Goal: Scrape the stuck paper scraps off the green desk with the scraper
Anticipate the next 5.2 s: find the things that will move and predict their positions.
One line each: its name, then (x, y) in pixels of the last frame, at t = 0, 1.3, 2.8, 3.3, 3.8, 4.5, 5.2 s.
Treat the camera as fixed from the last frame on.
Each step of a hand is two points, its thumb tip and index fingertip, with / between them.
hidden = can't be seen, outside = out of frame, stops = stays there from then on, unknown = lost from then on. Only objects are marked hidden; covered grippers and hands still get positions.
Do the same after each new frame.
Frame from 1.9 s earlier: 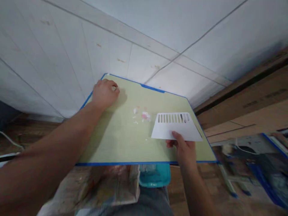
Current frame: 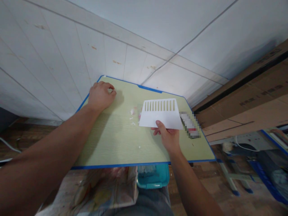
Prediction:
white slotted plastic scraper: (160, 114) (167, 128) (163, 139) (154, 131) (141, 127) (136, 128) (135, 133)
left hand: (113, 91)/(115, 90) (113, 91)/(113, 91) (113, 90)/(114, 90) (113, 90)/(114, 89) (112, 89)/(113, 86) (113, 92)/(114, 87) (123, 93)/(123, 88)
right hand: (155, 120)/(156, 125) (161, 133)/(160, 140) (159, 144)/(158, 160) (148, 138)/(149, 145) (134, 135)/(139, 137) (131, 139)/(135, 143) (131, 144)/(135, 144)

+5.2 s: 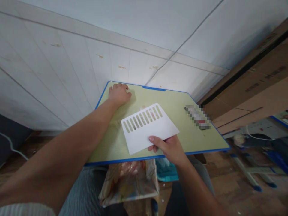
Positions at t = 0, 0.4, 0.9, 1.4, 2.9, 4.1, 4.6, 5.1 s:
white slotted plastic scraper: (148, 128) (171, 96) (153, 97) (149, 99) (148, 106) (162, 118) (155, 131) (186, 119)
pink and white paper scraps: (147, 112) (147, 112) (148, 115) (144, 119) hidden hidden (144, 113) (144, 113)
left hand: (129, 94)/(129, 90) (124, 93)/(123, 89) (122, 93)/(121, 91) (123, 93)/(122, 91) (125, 93)/(122, 90) stops
right hand: (146, 137)/(149, 139) (167, 98)/(168, 105) (151, 101)/(153, 104) (146, 107)/(150, 110) (148, 112)/(153, 116) (157, 127)/(159, 136) (151, 140)/(157, 148) (182, 123)/(184, 126)

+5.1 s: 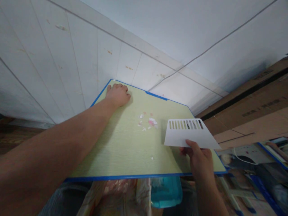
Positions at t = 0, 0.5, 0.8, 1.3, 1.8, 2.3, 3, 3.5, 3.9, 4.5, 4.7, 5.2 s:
white slotted plastic scraper: (189, 134) (175, 116) (177, 116) (177, 119) (183, 126) (178, 135) (182, 133) (184, 134) (179, 141) (192, 156) (191, 160) (192, 165)
right hand: (184, 137)/(185, 141) (171, 120)/(170, 126) (172, 122)/(171, 127) (173, 124)/(172, 131) (176, 131)/(174, 139) (173, 141)/(172, 152) (174, 139)/(172, 146) (175, 140)/(174, 148) (174, 145)/(171, 158) (178, 159)/(179, 161) (178, 163)/(176, 166) (178, 171)/(171, 183)

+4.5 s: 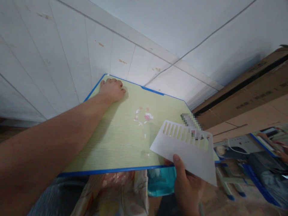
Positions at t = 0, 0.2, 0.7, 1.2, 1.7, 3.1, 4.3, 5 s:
white slotted plastic scraper: (186, 148) (186, 152) (186, 156) (175, 149) (166, 144) (158, 125) (150, 130) (140, 130)
left hand: (123, 88)/(121, 88) (123, 89)/(121, 87) (123, 89)/(121, 87) (124, 89)/(121, 86) (111, 99)/(109, 92) (105, 119)/(104, 110) (104, 117)/(102, 108) (105, 120)/(104, 110)
right hand: (173, 151)/(175, 154) (173, 155)/(171, 159) (173, 162)/(167, 174) (165, 154)/(162, 167) (160, 155)/(159, 155) (155, 135)/(162, 132) (156, 138)/(159, 136) (146, 138)/(149, 134)

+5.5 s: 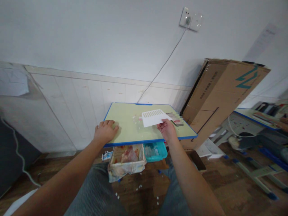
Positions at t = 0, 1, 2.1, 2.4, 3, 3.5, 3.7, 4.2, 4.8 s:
white slotted plastic scraper: (155, 118) (154, 119) (155, 123) (153, 126) (152, 128) (149, 129) (149, 129) (158, 125) (154, 128)
left hand: (116, 125)/(114, 122) (124, 111)/(122, 109) stops
right hand: (157, 120)/(161, 120) (153, 123)/(152, 130) (155, 127)/(154, 136) (154, 130)/(154, 137) (155, 132)/(155, 140) (152, 131)/(153, 142) (151, 132)/(153, 142) (158, 131)/(157, 136) (156, 132)/(156, 139)

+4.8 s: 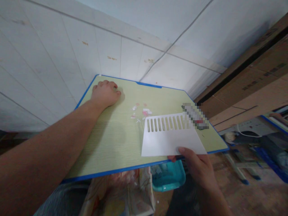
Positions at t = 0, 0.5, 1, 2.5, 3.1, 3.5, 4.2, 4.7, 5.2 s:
white slotted plastic scraper: (171, 135) (170, 138) (175, 106) (181, 131) (179, 132) (180, 131) (174, 128) (176, 133) (176, 133)
right hand: (174, 146)/(175, 159) (177, 146)/(178, 160) (173, 113)/(173, 117) (188, 136)/(187, 140) (188, 137)/(190, 142) (189, 138)/(191, 143) (180, 136)/(179, 148) (183, 139)/(185, 149) (184, 139)/(186, 149)

